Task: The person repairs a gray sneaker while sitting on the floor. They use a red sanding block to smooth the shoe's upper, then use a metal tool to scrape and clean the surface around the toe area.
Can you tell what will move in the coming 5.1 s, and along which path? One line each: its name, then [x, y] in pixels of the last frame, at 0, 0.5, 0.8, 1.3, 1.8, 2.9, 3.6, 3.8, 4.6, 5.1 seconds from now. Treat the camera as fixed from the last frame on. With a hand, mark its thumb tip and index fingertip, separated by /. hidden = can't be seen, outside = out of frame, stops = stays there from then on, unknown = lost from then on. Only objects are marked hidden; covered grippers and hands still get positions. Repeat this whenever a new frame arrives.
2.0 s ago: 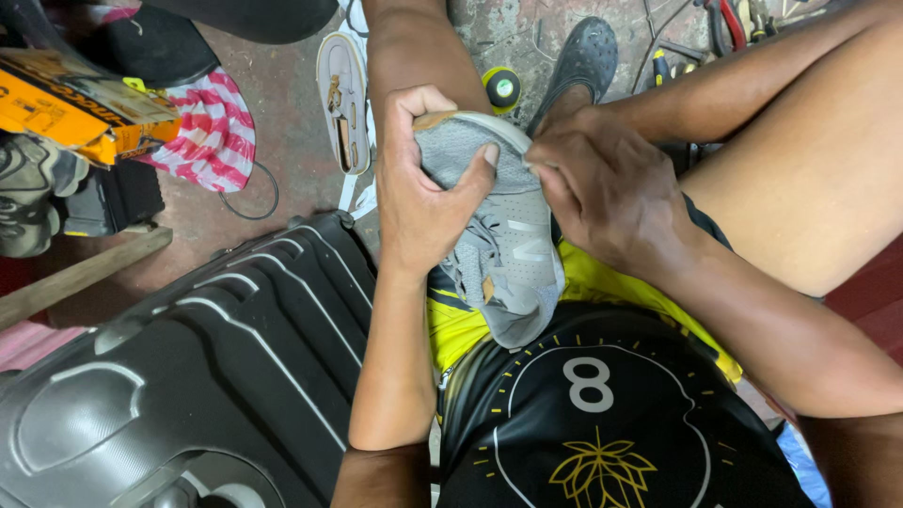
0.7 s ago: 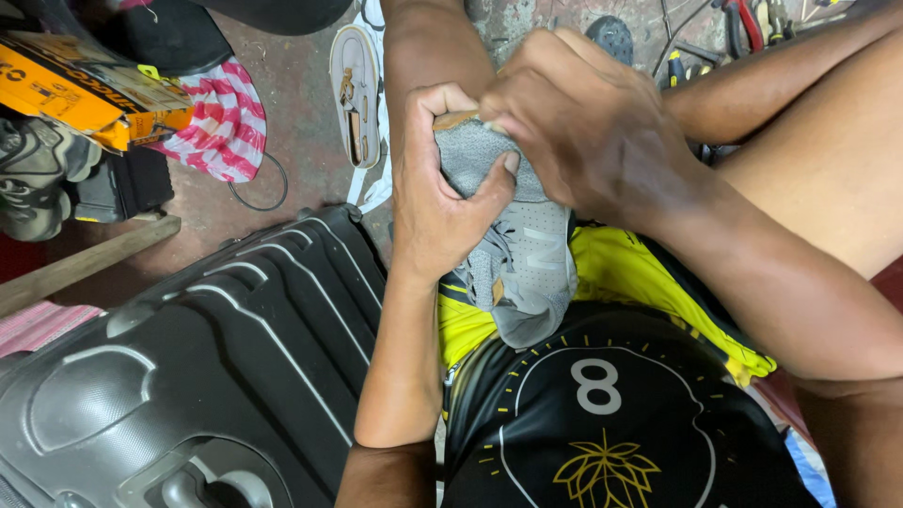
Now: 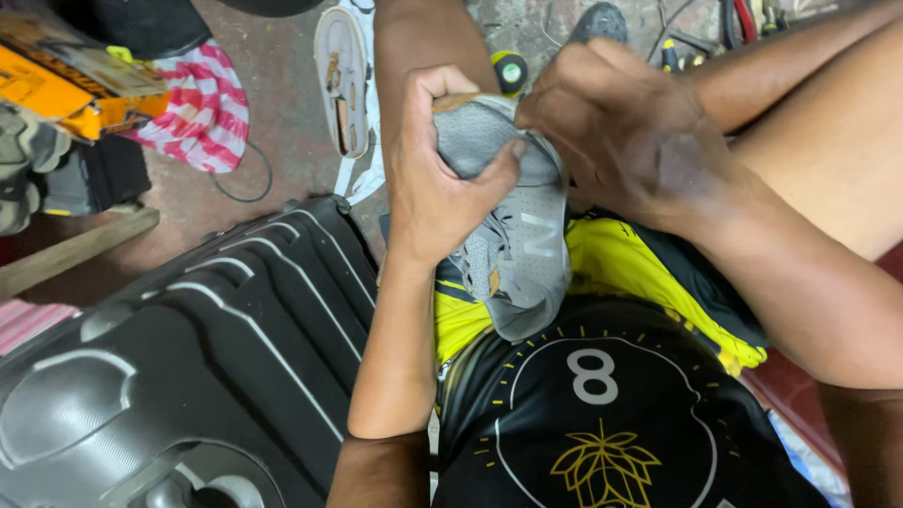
gray sneaker: [511, 223] [514, 228] [507, 230] [481, 218] [469, 213] [549, 170] [700, 249] [692, 258] [702, 250] [705, 250]
metal scissors: hidden hidden hidden hidden [738, 129] hidden outside [873, 114] [802, 132] [820, 111]
small pale sanding piece: [529, 150] [561, 178] [694, 112] outside [708, 142] hidden hidden hidden hidden hidden
left hand: [516, 143]/[465, 92] [522, 132]/[464, 96] [504, 128]/[460, 97] [462, 110]/[441, 68] [452, 95]/[440, 59] [532, 56]/[499, 8] [718, 98]/[718, 1] [720, 110]/[737, 13] [730, 111]/[763, 8] [730, 117]/[756, 18]
right hand: [538, 136]/[522, 110] [573, 178]/[562, 164] [720, 114]/[724, 103] outside [716, 130]/[707, 127] [708, 152]/[724, 159] outside outside [873, 184]/[835, 110] outside/[872, 73]

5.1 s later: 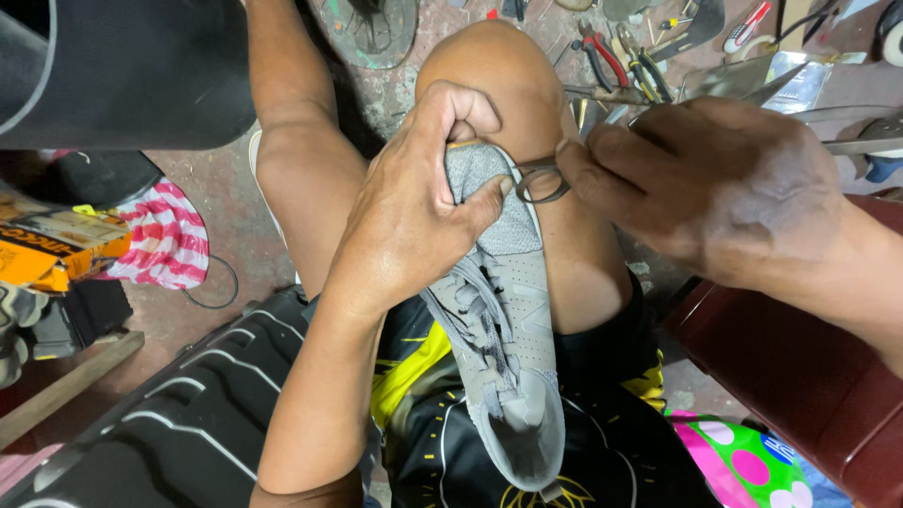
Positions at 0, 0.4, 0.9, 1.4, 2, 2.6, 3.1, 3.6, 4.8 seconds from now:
metal scissors: [564, 178] [573, 202] [574, 210] [578, 231] [576, 228] [638, 222] [616, 215] [583, 211] [565, 237]
left hand: [498, 196]/[479, 128] [502, 189]/[488, 122] [509, 194]/[491, 132] [516, 189]/[496, 132] [515, 191]/[500, 129] [531, 194]/[490, 127] [524, 208]/[472, 146] [527, 209]/[482, 152] [535, 210]/[501, 140]
right hand: [633, 187]/[576, 151] [654, 235]/[605, 187] [653, 246]/[591, 186] [658, 270]/[604, 203] [651, 244]/[652, 235] [646, 247]/[625, 209] [634, 222]/[652, 207] [619, 209]/[648, 212] [636, 244]/[647, 236]

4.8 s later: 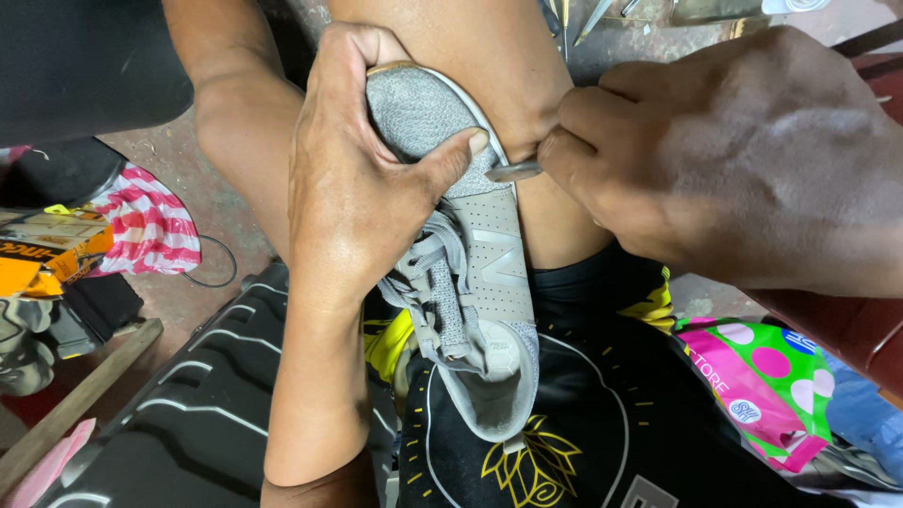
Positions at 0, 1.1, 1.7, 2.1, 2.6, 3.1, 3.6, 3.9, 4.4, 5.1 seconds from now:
gray sneaker: [460, 251] [469, 247] [467, 248] [468, 246] [465, 255] [460, 254] [461, 263] [461, 272] stops
metal scissors: [528, 169] [526, 177] [526, 175] [532, 175] [559, 152] [598, 112] [525, 88] [525, 87] [507, 90] [517, 105]
left hand: [482, 143]/[416, 59] [485, 140]/[421, 66] [488, 136]/[421, 66] [486, 136]/[424, 66] [489, 141]/[417, 62] [478, 112]/[401, 63] [443, 107]/[395, 73] [444, 118]/[400, 77] [444, 120]/[397, 84] [449, 113]/[399, 75]
right hand: [611, 163]/[623, 152] [608, 171]/[577, 134] [606, 179]/[574, 138] [601, 175]/[591, 136] [591, 167]/[636, 154] [621, 134]/[622, 98] [584, 98]/[546, 51] [600, 84]/[535, 56] [614, 94]/[533, 49] [618, 107]/[547, 74]

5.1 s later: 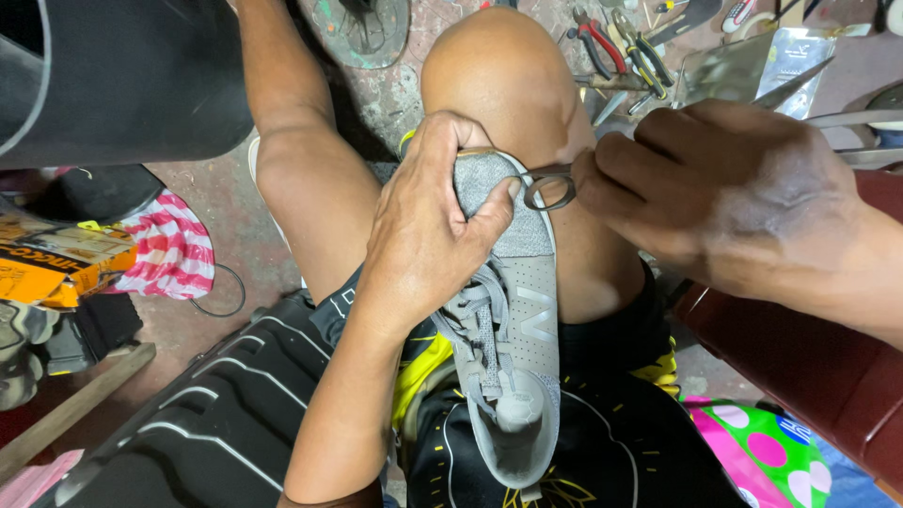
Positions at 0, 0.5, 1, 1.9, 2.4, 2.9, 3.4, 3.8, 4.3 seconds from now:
gray sneaker: [505, 313] [505, 308] [506, 312] [508, 314] [510, 308] [500, 318] [479, 296] [468, 266] [465, 238]
metal scissors: [567, 182] [586, 227] [577, 156] [566, 173] [586, 232] [659, 179] [655, 145] [631, 161] [626, 135]
left hand: [512, 182]/[478, 149] [507, 182]/[476, 145] [511, 186]/[479, 157] [512, 190]/[484, 158] [516, 182]/[487, 153] [496, 189]/[476, 156] [439, 199]/[368, 165] [425, 178]/[362, 154] [416, 168]/[357, 127]
right hand: [651, 193]/[597, 162] [657, 233]/[612, 190] [607, 172]/[592, 138] [671, 184]/[596, 126] [691, 238]/[621, 188] [670, 202]/[661, 165] [636, 144]/[659, 167] [615, 155]/[632, 148] [571, 144]/[579, 129]

